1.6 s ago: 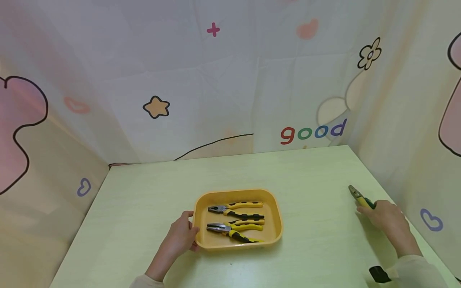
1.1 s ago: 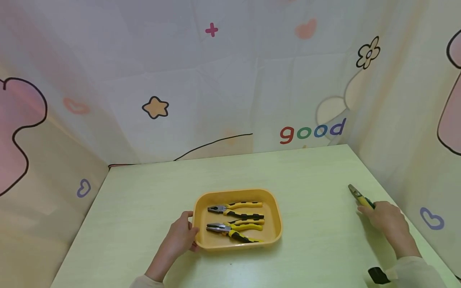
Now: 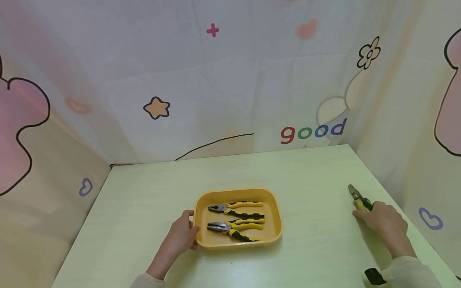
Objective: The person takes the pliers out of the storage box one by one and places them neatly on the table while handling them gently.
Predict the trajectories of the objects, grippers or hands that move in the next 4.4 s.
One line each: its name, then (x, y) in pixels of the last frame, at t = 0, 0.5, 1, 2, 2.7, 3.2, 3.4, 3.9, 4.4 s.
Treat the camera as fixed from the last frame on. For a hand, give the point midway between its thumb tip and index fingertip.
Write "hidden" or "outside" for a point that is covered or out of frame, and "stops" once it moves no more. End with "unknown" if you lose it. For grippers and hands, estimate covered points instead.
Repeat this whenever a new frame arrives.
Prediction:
right hand: (357, 208) (356, 208) (356, 210) (356, 202) (350, 192) (343, 183) (337, 179) (318, 177) (299, 180)

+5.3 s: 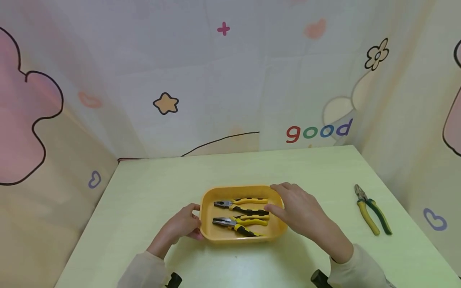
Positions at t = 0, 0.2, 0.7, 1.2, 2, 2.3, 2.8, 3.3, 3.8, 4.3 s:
right hand: (267, 193) (260, 198) (251, 210) (245, 215) (244, 223) (244, 222) (243, 220) (242, 220) (248, 222) (250, 224)

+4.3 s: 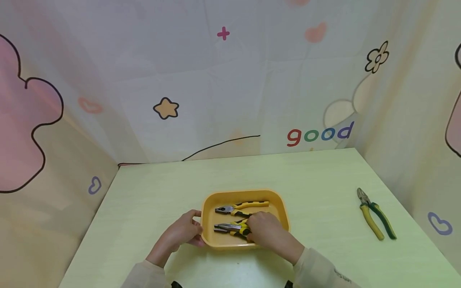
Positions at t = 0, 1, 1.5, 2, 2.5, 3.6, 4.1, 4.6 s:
needle-nose pliers with yellow and black handles: (243, 229) (242, 226) (241, 225) (241, 224) (240, 223) (241, 218) (240, 216) (241, 211)
right hand: (251, 229) (248, 225) (247, 223) (248, 222) (246, 222) (246, 217) (247, 214) (248, 211)

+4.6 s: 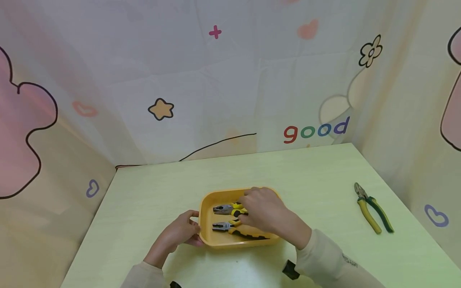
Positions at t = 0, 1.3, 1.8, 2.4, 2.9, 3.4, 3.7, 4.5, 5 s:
needle-nose pliers with yellow and black handles: (238, 210) (238, 199) (239, 194) (240, 187) (240, 184) (242, 185) (243, 185) (256, 183) (264, 179)
right hand: (245, 209) (243, 197) (245, 192) (245, 187) (246, 185) (248, 185) (249, 185) (260, 184) (267, 181)

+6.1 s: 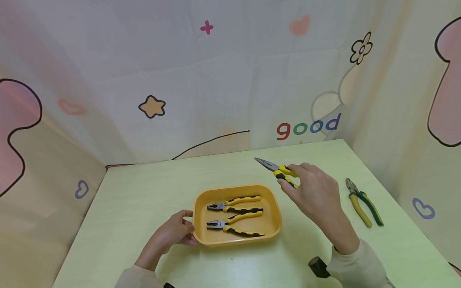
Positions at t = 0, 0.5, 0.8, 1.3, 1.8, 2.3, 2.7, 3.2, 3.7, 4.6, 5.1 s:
needle-nose pliers with yellow and black handles: (282, 172) (292, 171) (298, 171) (311, 170) (323, 169) (332, 168) (339, 168) (348, 167) (352, 166) (356, 160) (357, 162)
right hand: (284, 174) (293, 173) (299, 172) (310, 172) (321, 171) (329, 169) (336, 169) (344, 168) (348, 167) (352, 163) (354, 164)

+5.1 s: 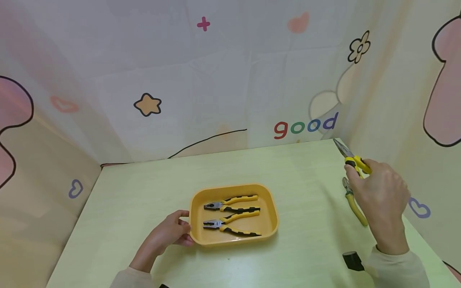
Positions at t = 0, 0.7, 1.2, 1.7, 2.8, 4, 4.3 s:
needle-nose pliers with yellow and black handles: (354, 162) (350, 169) (345, 175) (343, 179) (338, 186) (331, 192) (331, 193)
right hand: (350, 164) (346, 170) (341, 177) (339, 181) (334, 189) (327, 195) (327, 197)

